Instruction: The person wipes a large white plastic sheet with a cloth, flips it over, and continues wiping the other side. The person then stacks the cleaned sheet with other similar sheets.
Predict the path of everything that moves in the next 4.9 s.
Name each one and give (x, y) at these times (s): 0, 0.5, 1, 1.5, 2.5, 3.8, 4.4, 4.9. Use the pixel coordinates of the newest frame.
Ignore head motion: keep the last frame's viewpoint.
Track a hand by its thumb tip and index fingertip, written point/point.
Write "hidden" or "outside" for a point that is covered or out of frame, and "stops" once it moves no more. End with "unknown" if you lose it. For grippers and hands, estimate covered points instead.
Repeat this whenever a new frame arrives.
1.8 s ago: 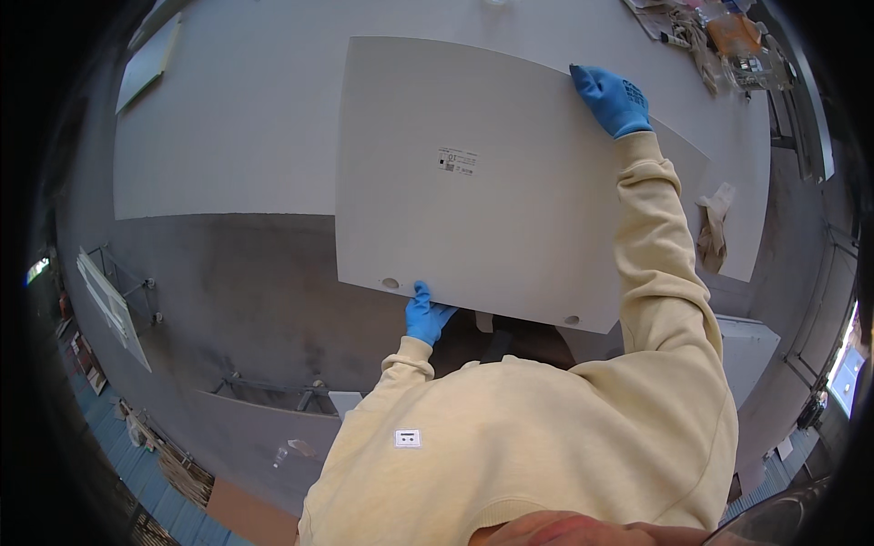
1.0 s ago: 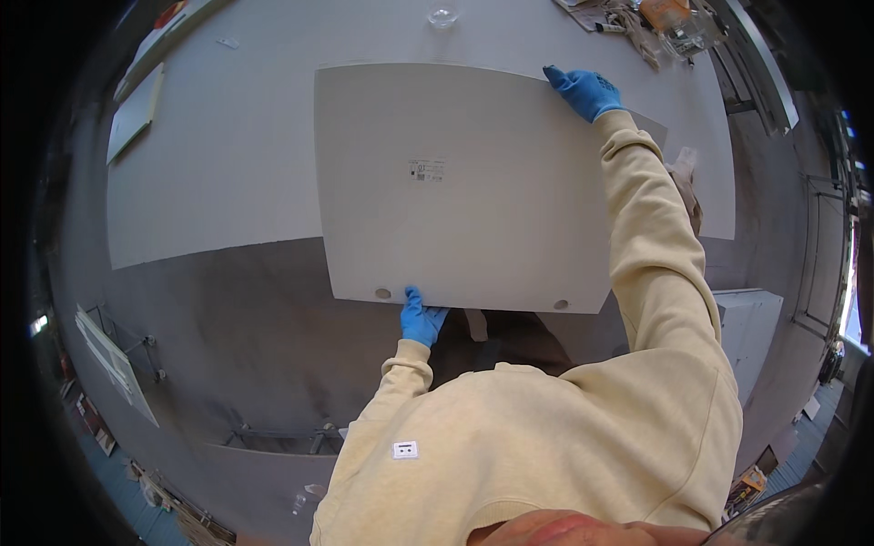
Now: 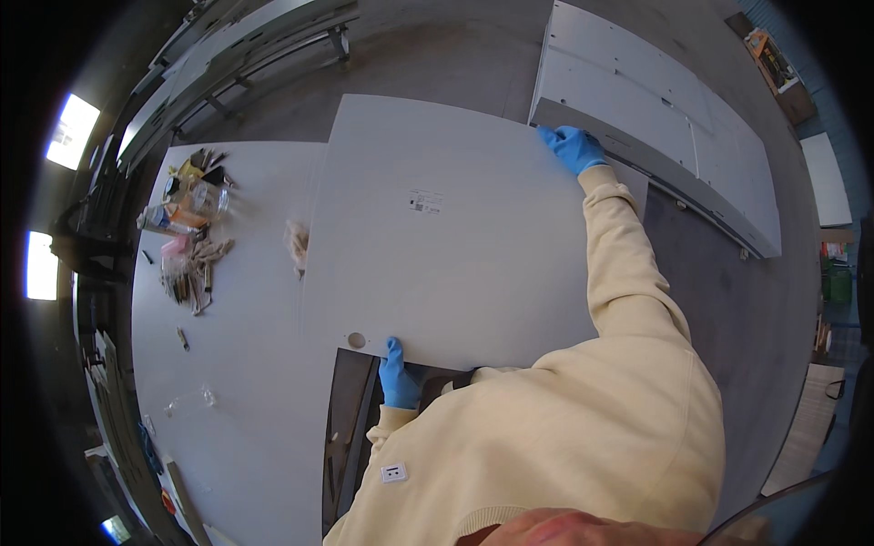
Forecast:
white panel with label and two round holes: (467, 239) (526, 120) (541, 36) outside outside outside (687, 14) (718, 41)
left hand: (391, 340)/(399, 329) (455, 163)/(459, 166) (478, 56)/(487, 65) (450, 10)/(459, 19) outside outside (669, 3)/(666, 6) (703, 31)/(699, 34)
right hand: (540, 131)/(558, 148) (621, 93)/(631, 112) (629, 31)/(639, 48) outside outside outside (709, 24)/(708, 29) (735, 49)/(734, 53)

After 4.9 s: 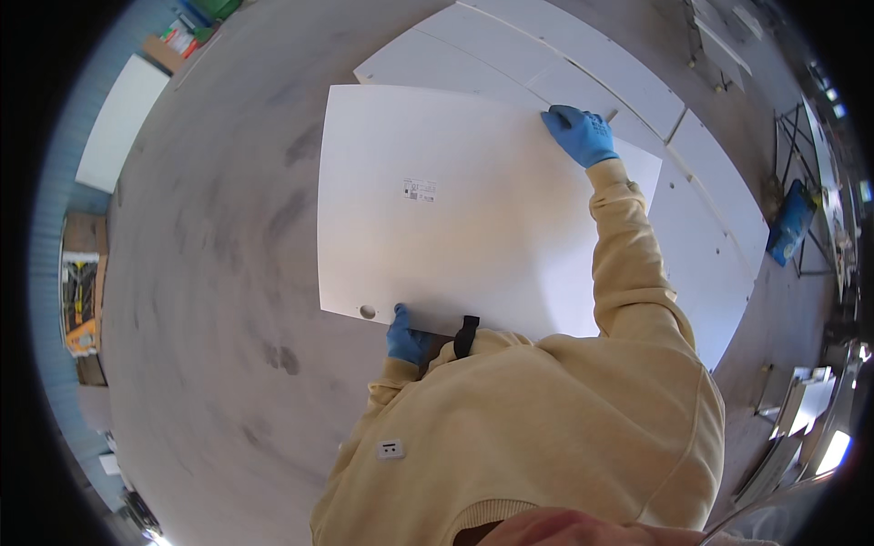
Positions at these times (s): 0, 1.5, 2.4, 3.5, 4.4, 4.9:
white panel with label and two round holes: (471, 214) (500, 133) (527, 136) (527, 138) (529, 130) (534, 134)
left hand: (415, 305)/(428, 302) (463, 76)/(466, 78) (504, 80)/(503, 82) (511, 73)/(514, 71) (497, 33)/(499, 27) (500, 85)/(501, 75)
right hand: (546, 116)/(553, 115) (537, 197)/(539, 204) (556, 177)/(562, 186) (494, 192)/(509, 177) (504, 179)/(521, 179) (503, 181)/(522, 175)

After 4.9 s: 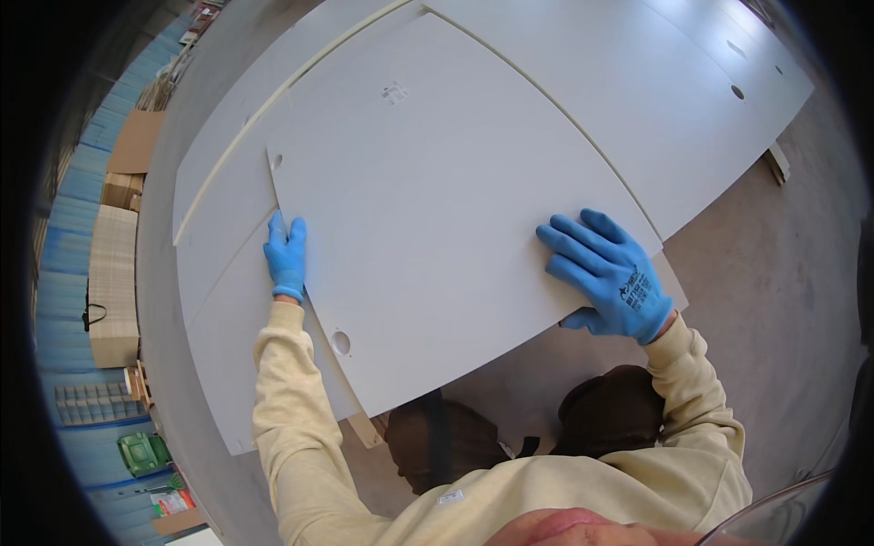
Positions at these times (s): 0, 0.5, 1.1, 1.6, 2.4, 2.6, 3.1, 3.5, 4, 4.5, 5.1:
white panel with label and two round holes: (434, 177) (430, 193) (434, 185) (435, 186) (443, 215) (443, 206) (441, 218) (481, 198) (472, 201) (463, 215) (374, 285)
left hand: (298, 220)/(284, 212) (285, 218)/(271, 211) (282, 219)/(272, 210) (283, 219)/(272, 209) (289, 219)/(272, 209) (304, 220)/(283, 208) (428, 381)/(370, 332) (443, 376)/(389, 317) (477, 371)/(424, 305) (466, 364)/(426, 315) (342, 370)/(329, 368)
right hand: (561, 318)/(559, 258) (553, 315)/(551, 254) (548, 316)/(554, 261) (548, 322)/(551, 259) (553, 317)/(554, 251) (558, 318)/(559, 246) (600, 282)/(604, 218) (633, 262)/(646, 207) (642, 265)/(655, 205) (604, 275)/(604, 215) (474, 338)/(458, 287)

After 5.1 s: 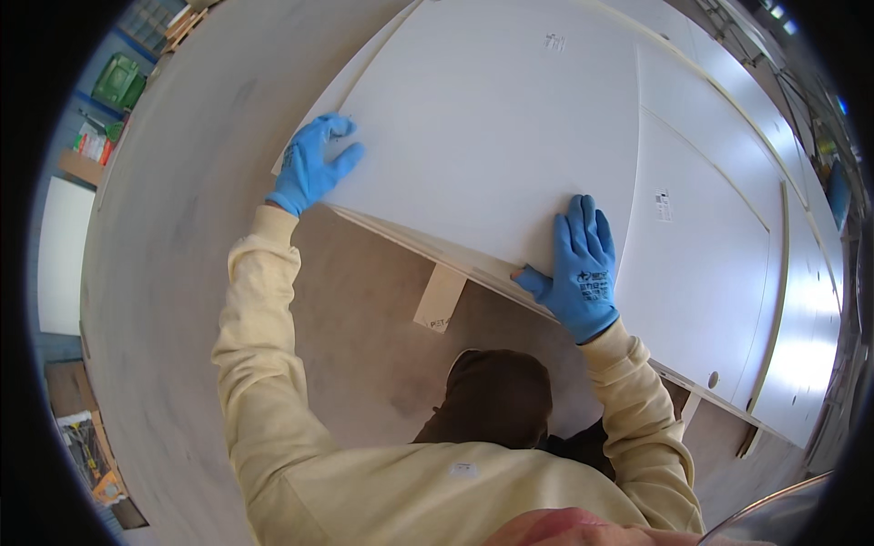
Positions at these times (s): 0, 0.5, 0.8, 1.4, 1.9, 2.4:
white panel with label and two round holes: (505, 116) (484, 124) (481, 128) (463, 128) (462, 135) (462, 139)
left hand: (357, 146)/(349, 129) (330, 124)/(331, 111) (328, 118)/(330, 106) (288, 128)/(283, 115) (276, 163)/(280, 156) (276, 161)/(277, 156)
right hand: (515, 271)/(566, 216) (458, 254)/(511, 204) (449, 252)/(500, 203) (444, 251)/(489, 200) (451, 249)/(490, 200) (458, 253)/(487, 202)

